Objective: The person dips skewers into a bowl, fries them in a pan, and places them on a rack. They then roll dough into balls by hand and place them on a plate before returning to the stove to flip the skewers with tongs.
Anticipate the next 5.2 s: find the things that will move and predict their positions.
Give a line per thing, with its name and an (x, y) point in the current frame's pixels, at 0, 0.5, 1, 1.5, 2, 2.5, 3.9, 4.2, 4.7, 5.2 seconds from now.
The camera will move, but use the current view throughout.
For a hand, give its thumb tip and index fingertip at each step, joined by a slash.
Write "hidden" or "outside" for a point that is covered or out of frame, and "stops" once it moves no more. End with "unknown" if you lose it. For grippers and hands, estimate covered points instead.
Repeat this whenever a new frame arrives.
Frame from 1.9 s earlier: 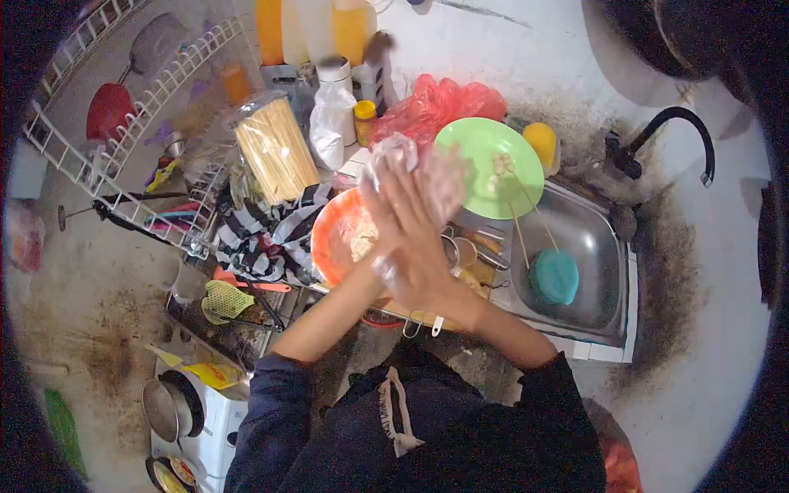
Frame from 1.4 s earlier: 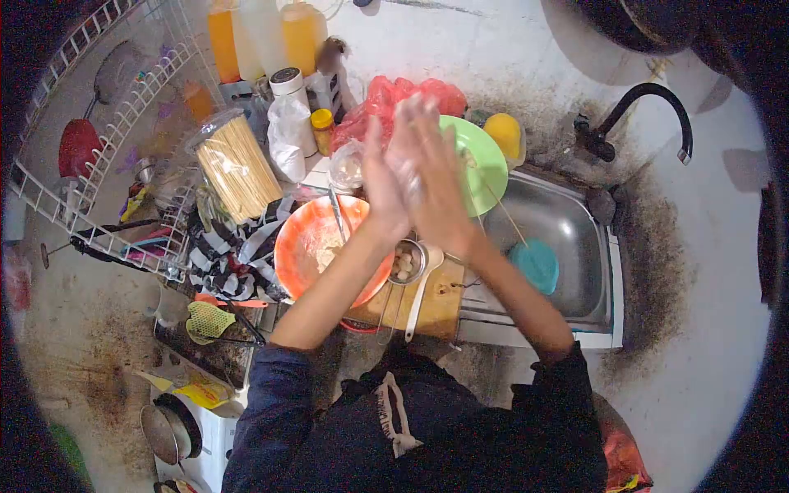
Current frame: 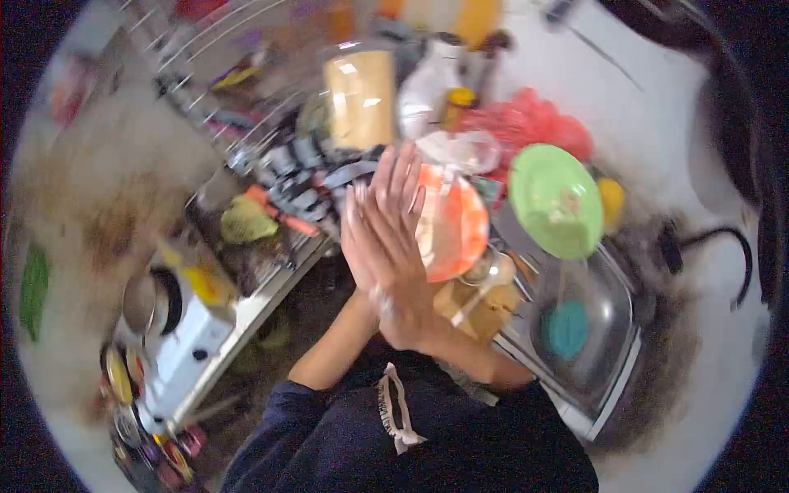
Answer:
black and steel tongs: (279, 246) (268, 256) (259, 237) (133, 306) (104, 371) (104, 374) (107, 389) (104, 378) stops
skewer of browned dough balls: hidden (123, 379) (123, 379) (123, 379) (123, 379) (123, 379) (115, 403) (108, 403) stops
left hand: (364, 204)/(392, 162) (287, 350)/(298, 336) (219, 412)/(223, 401) (200, 439)/(204, 430) (164, 470)/(165, 462) (157, 474)/(160, 467) (151, 451)/(150, 445) stops
right hand: (368, 263)/(367, 197) (269, 275)/(284, 240) (266, 266)/(280, 236) (170, 342)/(161, 317) (102, 358)/(105, 342) (95, 362)/(101, 347) (109, 385)/(102, 370) stops

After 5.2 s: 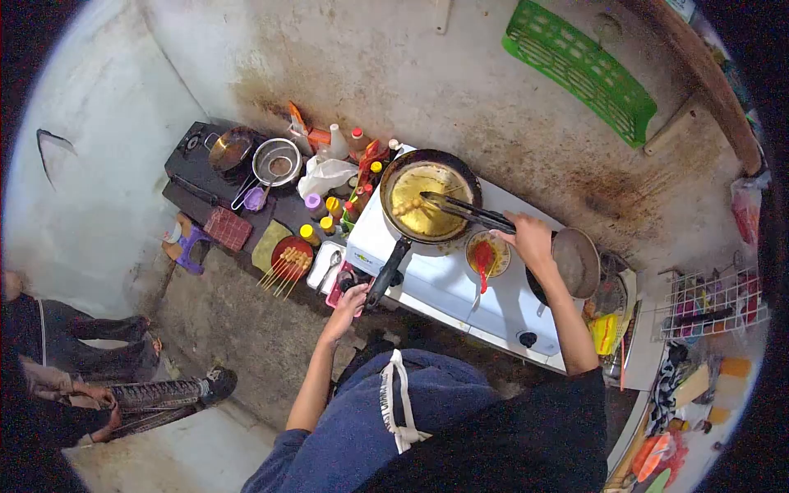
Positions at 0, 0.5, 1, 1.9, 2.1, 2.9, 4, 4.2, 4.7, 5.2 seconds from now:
black and steel tongs: (469, 211) (461, 219) (455, 212) (444, 197) (449, 197) (487, 234) (600, 416) (605, 397) (611, 368) (614, 373)
left hand: (362, 294)/(366, 286) (361, 299)/(365, 289) (363, 298)/(367, 290) (360, 298)/(365, 288) (362, 300)/(364, 288) (381, 306)/(386, 290) (559, 464)/(561, 459) (569, 455)/(571, 450) (613, 410)/(615, 406) (627, 417)/(629, 418)
right hand: (495, 235)/(506, 215) (489, 242)/(499, 225) (482, 237)/(494, 221) (468, 220)/(482, 201) (471, 222)/(486, 206) (509, 274)/(517, 265) (578, 437)/(581, 436) (586, 414)/(598, 415) (597, 378)/(609, 379) (617, 408)/(628, 403)

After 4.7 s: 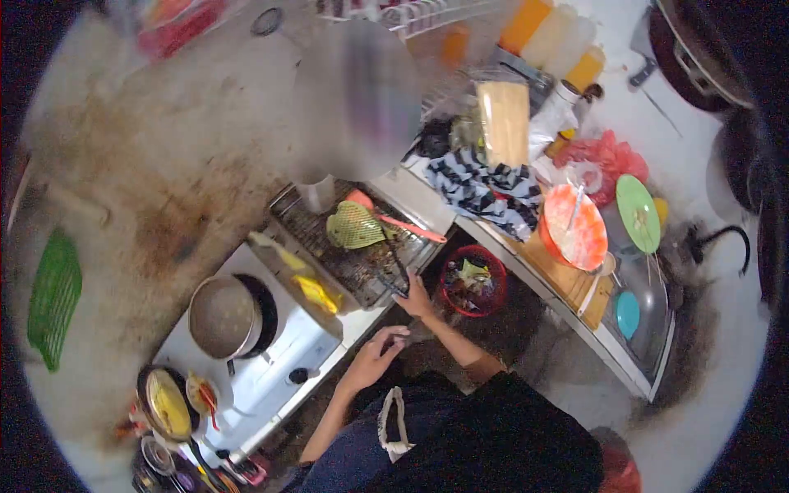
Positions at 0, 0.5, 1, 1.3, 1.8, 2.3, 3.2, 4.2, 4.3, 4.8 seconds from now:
left hand: (403, 347)/(406, 333) (447, 306)/(455, 297) (551, 259)/(553, 252) (627, 234)/(623, 221) (627, 227)/(630, 221) (647, 218)/(649, 205) (634, 216)/(635, 210) stops
right hand: (392, 295)/(410, 267) (439, 293)/(448, 266) (602, 276)/(601, 263) (618, 235)/(628, 219) (635, 222)/(641, 195) (657, 236)/(666, 218) (673, 258)/(677, 249) (656, 258)/(659, 251) stops

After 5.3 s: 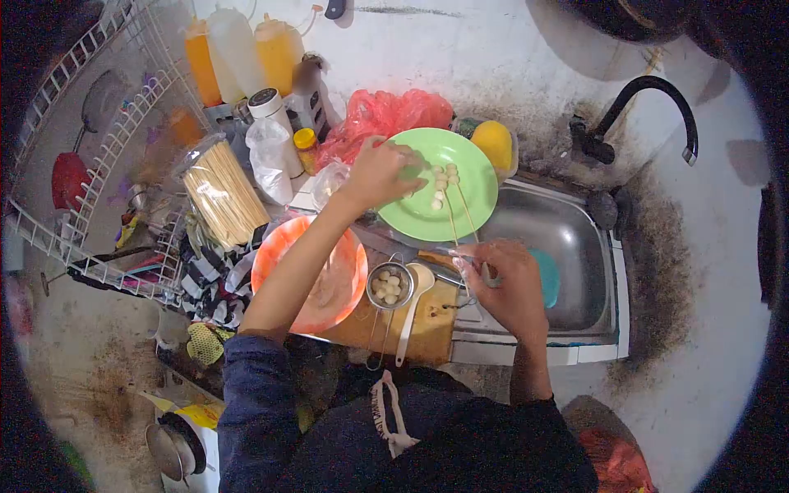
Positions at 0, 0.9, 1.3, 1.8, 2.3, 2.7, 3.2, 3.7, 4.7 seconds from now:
small dough ball: hidden (302, 280) (300, 279) (315, 277) (280, 291) hidden hidden hidden hidden
left hand: (419, 182)/(419, 168) (270, 298)/(268, 280) (285, 298)/(284, 277) (309, 289)/(311, 268) (259, 242)/(292, 222) (259, 251)/(268, 231) (252, 272)/(272, 243) (270, 262)/(295, 231) (272, 269)/(296, 237)
right hand: (464, 268)/(462, 255) (312, 281)/(304, 271) (317, 280)/(303, 265) (320, 283)/(317, 273) (289, 300)/(279, 277) (284, 333)/(271, 299) (249, 299)/(254, 245) (273, 275)/(297, 233) (272, 287)/(287, 230)

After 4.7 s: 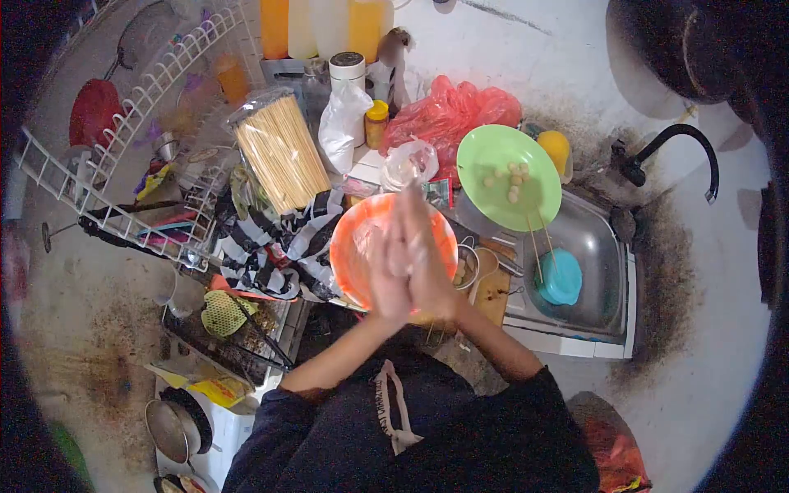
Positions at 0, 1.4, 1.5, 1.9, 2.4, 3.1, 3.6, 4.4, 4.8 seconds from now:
small dough ball: hidden hidden hidden (437, 269) (441, 271) hidden hidden (499, 173) (499, 173)
left hand: (378, 239)/(398, 208) (361, 218)/(414, 192) (383, 226)/(431, 203) (387, 228)/(422, 191) (403, 231)/(435, 196) (474, 131)/(509, 130) (478, 114)/(493, 122) (404, 231)/(431, 212) (341, 232)/(343, 206)
right hand: (385, 257)/(400, 199) (382, 268)/(405, 200) (393, 241)/(440, 185) (424, 230)/(456, 182) (415, 224)/(462, 183) (491, 174)/(518, 131) (513, 166)/(523, 136) (407, 219)/(405, 180) (406, 236)/(398, 219)

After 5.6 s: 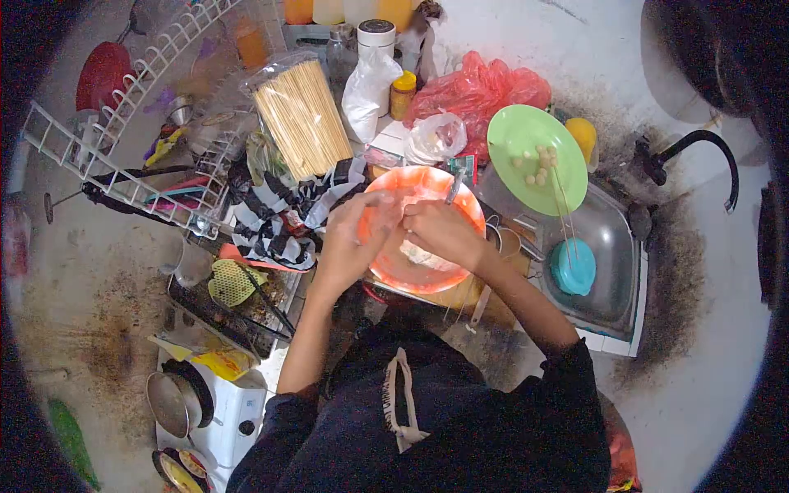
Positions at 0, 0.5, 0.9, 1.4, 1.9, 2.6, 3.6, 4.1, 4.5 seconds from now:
small dough ball: (417, 217) (414, 223) (420, 219) (441, 212) (413, 221) hidden hidden hidden hidden
left hand: (386, 226)/(382, 198) (409, 238)/(413, 208) (409, 233)/(417, 208) (430, 232)/(436, 202) (395, 174)/(410, 157) (418, 194)/(455, 163) (408, 193)/(443, 176) (420, 201)/(455, 177) (425, 201)/(452, 174)
right hand: (414, 235)/(412, 229) (421, 234)/(417, 222) (431, 237)/(427, 230) (454, 223)/(450, 210) (428, 250)/(423, 223) (401, 221)/(430, 159) (417, 234)/(436, 162) (421, 207)/(461, 158) (429, 211)/(462, 152)

